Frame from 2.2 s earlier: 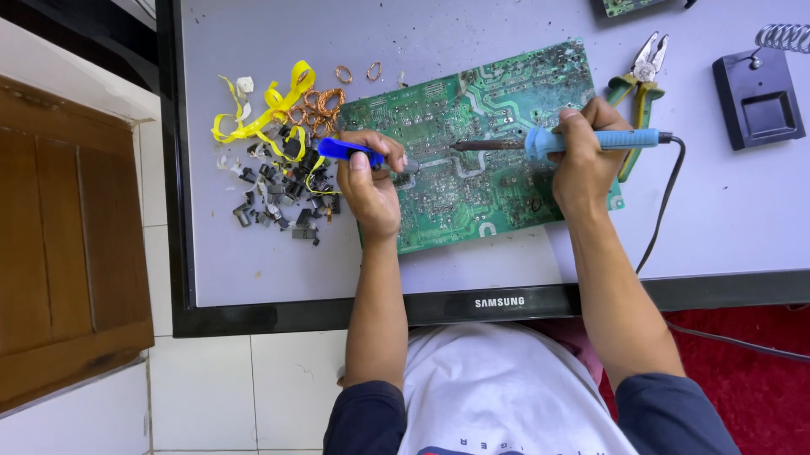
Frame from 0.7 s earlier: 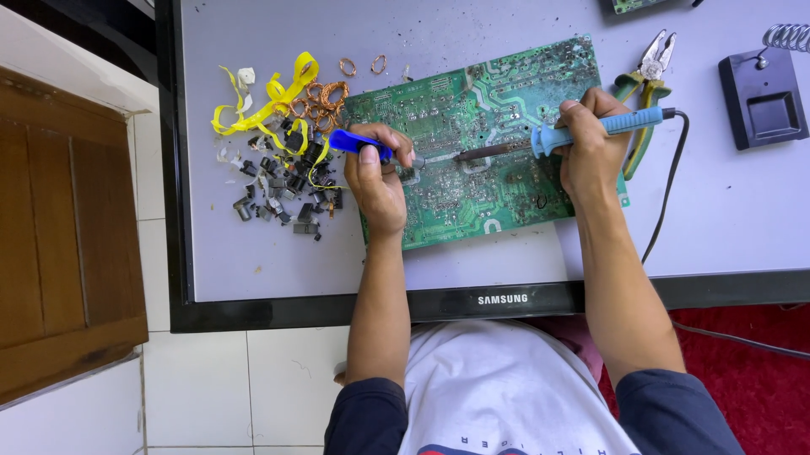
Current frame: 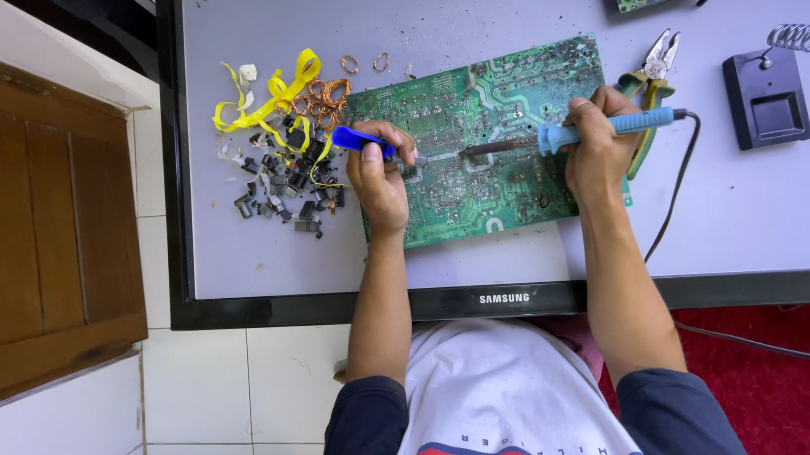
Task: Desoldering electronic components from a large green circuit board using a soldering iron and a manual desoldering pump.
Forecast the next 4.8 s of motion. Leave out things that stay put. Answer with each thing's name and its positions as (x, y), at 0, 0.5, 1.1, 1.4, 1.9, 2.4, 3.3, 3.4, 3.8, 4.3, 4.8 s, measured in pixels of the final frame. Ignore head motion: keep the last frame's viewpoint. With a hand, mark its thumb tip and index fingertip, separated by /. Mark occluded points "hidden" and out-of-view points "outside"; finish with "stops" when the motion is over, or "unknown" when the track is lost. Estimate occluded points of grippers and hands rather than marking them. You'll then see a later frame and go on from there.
light blue soldering iron: (568, 134) (566, 133) (564, 136) (567, 136) (557, 130) (544, 160) (565, 139) (563, 137) (558, 134) (465, 118) (495, 93)
left hand: (372, 144)/(398, 144) (372, 144)/(398, 144) (372, 143)/(398, 144) (371, 143)/(397, 143) (375, 146)/(395, 146) (370, 142)/(395, 142) (370, 141)/(396, 142) (370, 141)/(396, 143) (375, 146)/(395, 145) (370, 143)/(390, 142) (355, 141)/(377, 138)
right hand: (578, 100)/(591, 129) (577, 99)/(589, 130) (573, 101)/(585, 132) (578, 100)/(592, 133) (564, 97)/(579, 130) (543, 136)/(562, 168) (572, 105)/(582, 138) (569, 105)/(580, 137) (555, 100)/(585, 132) (452, 116)/(460, 131) (486, 76)/(496, 97)

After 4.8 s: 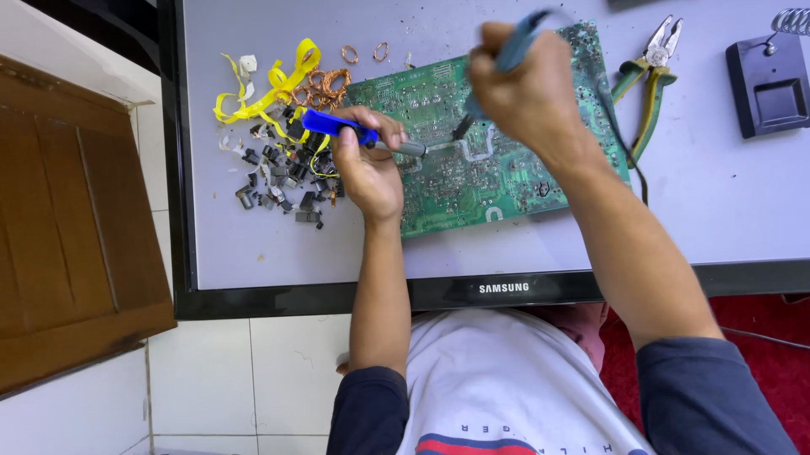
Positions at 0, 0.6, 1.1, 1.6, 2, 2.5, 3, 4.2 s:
light blue soldering iron: (491, 83) (589, 116) (567, 123) (565, 120) (552, 116) (483, 80) (550, 102) (600, 129)
blue and grey desoldering pump: (364, 135) (407, 102) (418, 105) (382, 120) (377, 131) (378, 125) (382, 126) (412, 105)
left hand: (351, 132)/(374, 129) (421, 95)/(417, 79) (437, 103)/(440, 95) (373, 120)/(391, 108) (344, 135)/(384, 125) (356, 125)/(387, 117) (342, 128)/(395, 137) (432, 106)/(428, 87)
right hand: (482, 66)/(492, 87) (597, 73)/(615, 115) (577, 82)/(589, 123) (572, 82)/(592, 116) (557, 79)/(577, 114) (479, 65)/(485, 87) (557, 68)/(582, 96) (610, 89)/(633, 131)

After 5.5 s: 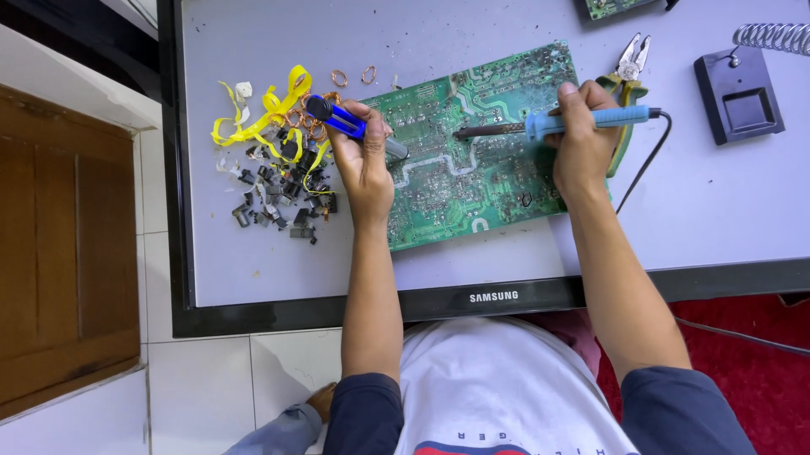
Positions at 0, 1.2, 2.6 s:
light blue soldering iron: (554, 124) (537, 104) (551, 141)
blue and grey desoldering pump: (361, 130) (363, 130) (419, 108)
left hand: (374, 123)/(368, 114) (377, 124)/(370, 116) (400, 92)/(435, 120)
right hand: (567, 85)/(578, 123) (532, 68)/(559, 103) (562, 103)/(576, 148)

